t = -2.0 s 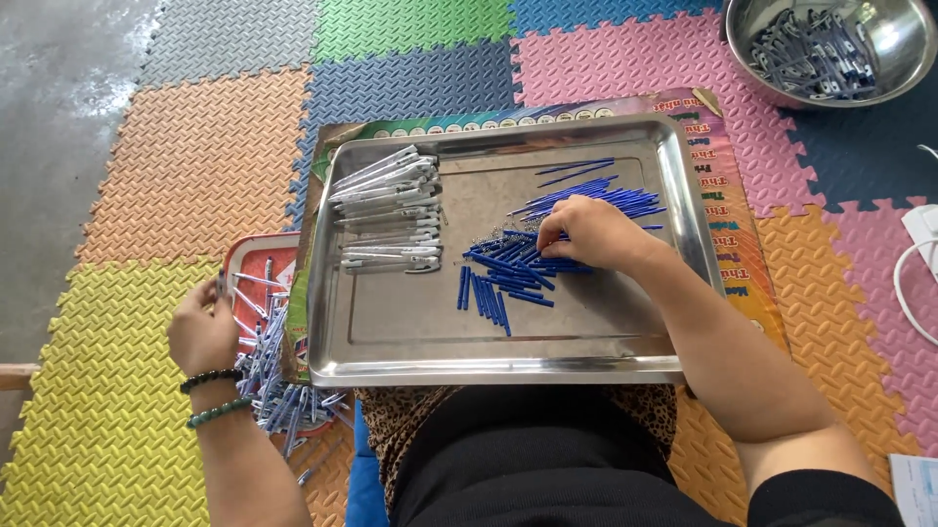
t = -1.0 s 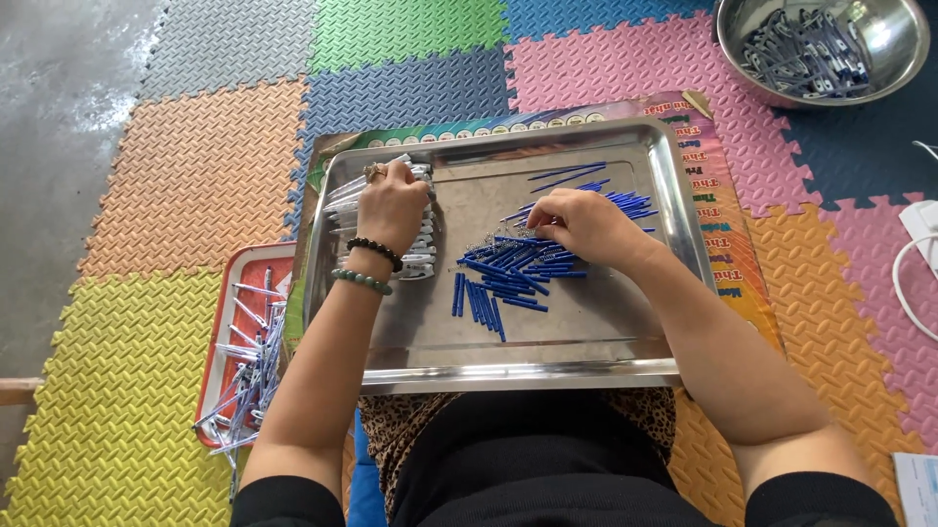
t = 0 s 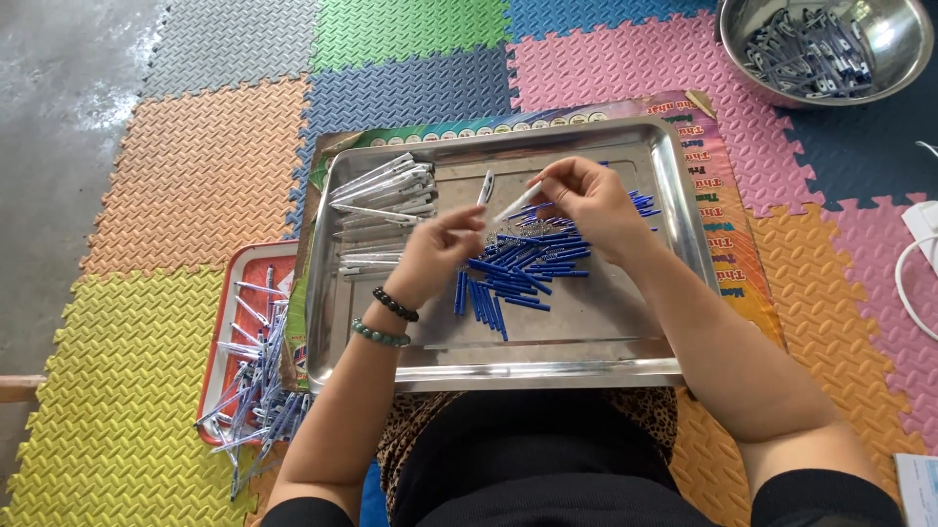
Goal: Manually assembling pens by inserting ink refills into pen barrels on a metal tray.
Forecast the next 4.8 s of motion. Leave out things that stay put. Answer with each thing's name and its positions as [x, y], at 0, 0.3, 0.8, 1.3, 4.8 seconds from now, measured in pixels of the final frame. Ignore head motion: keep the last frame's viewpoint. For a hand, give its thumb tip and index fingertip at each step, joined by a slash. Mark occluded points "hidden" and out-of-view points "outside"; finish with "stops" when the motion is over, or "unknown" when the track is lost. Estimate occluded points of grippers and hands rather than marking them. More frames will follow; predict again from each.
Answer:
white translucent pen barrel: [513, 206] [502, 242] [506, 261] [503, 261] [495, 236]
left hand: [477, 236]/[483, 204] [496, 248]/[503, 226] [505, 258]/[509, 221] [502, 254]/[506, 218] [495, 237]/[506, 216]
right hand: [546, 179]/[543, 180] [533, 186]/[531, 179] [521, 201]/[521, 189] [526, 200]/[519, 197] unknown

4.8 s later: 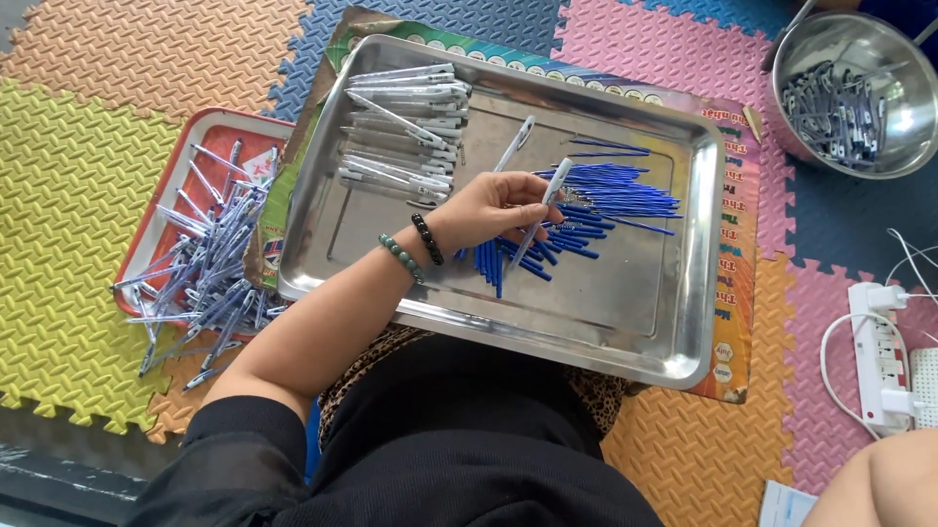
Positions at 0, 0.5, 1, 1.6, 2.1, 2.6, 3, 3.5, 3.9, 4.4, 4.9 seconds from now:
white translucent pen barrel: [541, 211] [537, 219] [536, 194] [521, 180] [535, 219] [542, 229] [546, 235] [548, 232] [551, 217] [552, 220] [537, 197]
short blue pen tube: hidden hidden hidden [556, 187] [597, 158] [593, 165] [583, 179] [583, 179] hidden hidden hidden
left hand: [543, 212]/[558, 194] [530, 231]/[540, 216] [548, 211]/[553, 202] [550, 198]/[551, 183] [539, 207]/[553, 189] [547, 220]/[557, 193] [554, 223]/[564, 196] [554, 220]/[564, 195] [545, 224]/[556, 206] [545, 227]/[556, 212] [540, 202]/[546, 187]

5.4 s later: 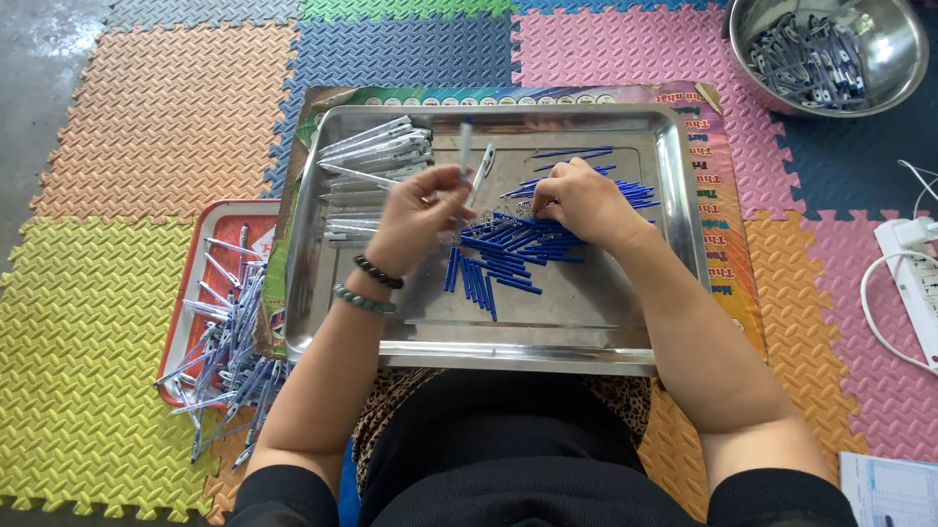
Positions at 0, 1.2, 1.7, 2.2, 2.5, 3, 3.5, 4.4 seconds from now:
white translucent pen barrel: [479, 177] [479, 177] [475, 186] [523, 230] [519, 234] [516, 232] [509, 233] [500, 243]
left hand: [461, 187]/[461, 171] [310, 192]/[305, 172] [478, 201]/[463, 190] [520, 254]/[520, 182] [515, 258]/[517, 184] [513, 254]/[516, 184] [511, 246]/[509, 180] [505, 228]/[498, 181]
right hand: [541, 212]/[536, 210] [537, 203]/[522, 189] [538, 199]/[527, 184] [539, 165]/[547, 154] [528, 181]/[533, 168] [527, 181]/[531, 169] [538, 176]/[535, 170] [571, 157]/[562, 158]

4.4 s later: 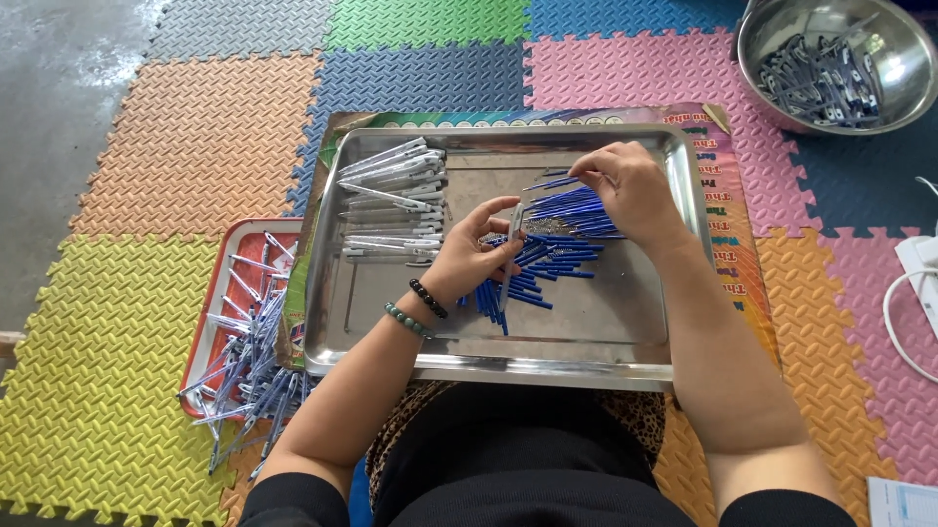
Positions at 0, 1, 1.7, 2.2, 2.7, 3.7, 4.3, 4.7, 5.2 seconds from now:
white translucent pen barrel: [510, 255] [509, 266] [507, 249] [500, 238] [504, 243] [515, 255] stops
short blue pen tube: hidden hidden hidden [535, 218] [529, 209] [543, 193] [540, 202] [538, 198] hidden
left hand: [515, 241]/[509, 195] [522, 255]/[528, 211] [516, 240]/[515, 194] [502, 232]/[485, 169] [508, 239]/[496, 180] [519, 257]/[523, 212] stops
right hand: [580, 171]/[572, 172] [569, 175]/[561, 174] [553, 203]/[550, 199] [551, 230]/[552, 224] [543, 212]/[539, 203] [555, 171]/[554, 166] [545, 182]/[547, 177] [542, 187]/[543, 188] [539, 196]/[539, 198]

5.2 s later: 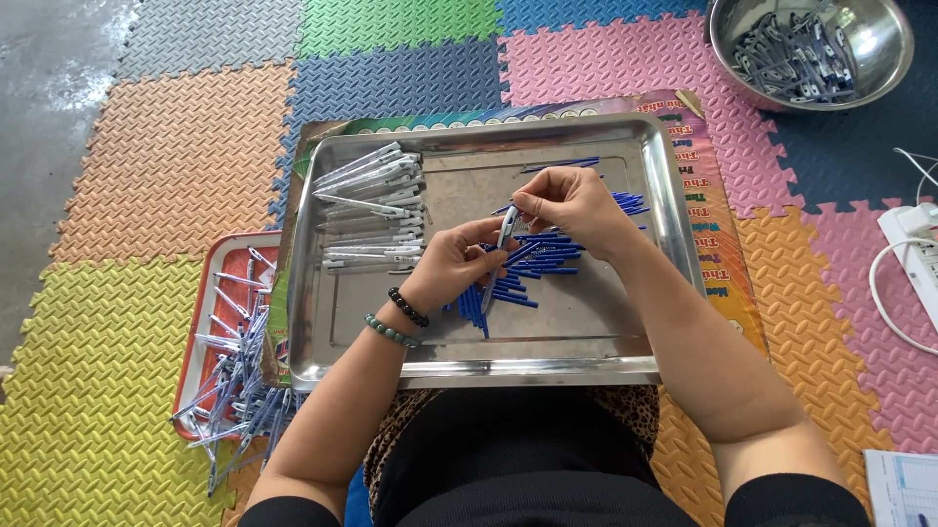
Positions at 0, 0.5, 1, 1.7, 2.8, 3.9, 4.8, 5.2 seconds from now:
white translucent pen barrel: [362, 205] [362, 205] [362, 205] [362, 205] [362, 205] [359, 187] [484, 194] [483, 202]
left hand: [503, 256]/[506, 217] [504, 258]/[507, 219] [503, 259]/[506, 221] [409, 198]/[401, 167] [308, 195]/[299, 162] [376, 197]/[380, 187] [507, 203]/[497, 200] [497, 209]/[497, 206]
right hand: [518, 198]/[519, 200] [517, 203]/[519, 204] [519, 205]/[517, 205] [505, 230]/[505, 226] [515, 228]/[505, 221] [516, 215]/[511, 215] [507, 205]/[506, 197] [506, 207]/[502, 202]

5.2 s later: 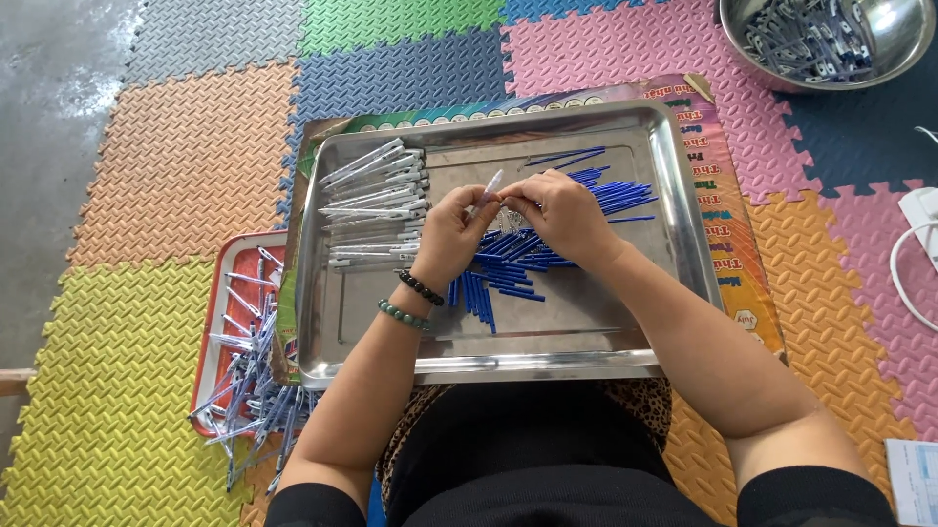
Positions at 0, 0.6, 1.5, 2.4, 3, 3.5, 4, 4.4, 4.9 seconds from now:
white translucent pen barrel: [482, 198] [478, 200] [467, 202] [461, 197] [465, 204] [448, 180] [463, 177] [515, 197] [476, 179]
left hand: [497, 205]/[497, 201] [494, 202]/[494, 199] [499, 209]/[495, 197] [503, 213]/[489, 192] [454, 185]/[458, 172] [425, 174]/[421, 175] [438, 177]/[435, 179] [506, 216]/[503, 192] [477, 196]/[479, 170]
right hand: [506, 202]/[502, 197] [507, 199]/[506, 193] [506, 198]/[506, 194] [509, 190]/[513, 202] [516, 179]/[514, 177] [513, 182]/[509, 175] [522, 172]/[519, 162] [533, 157]/[535, 144] [566, 167]/[561, 165]

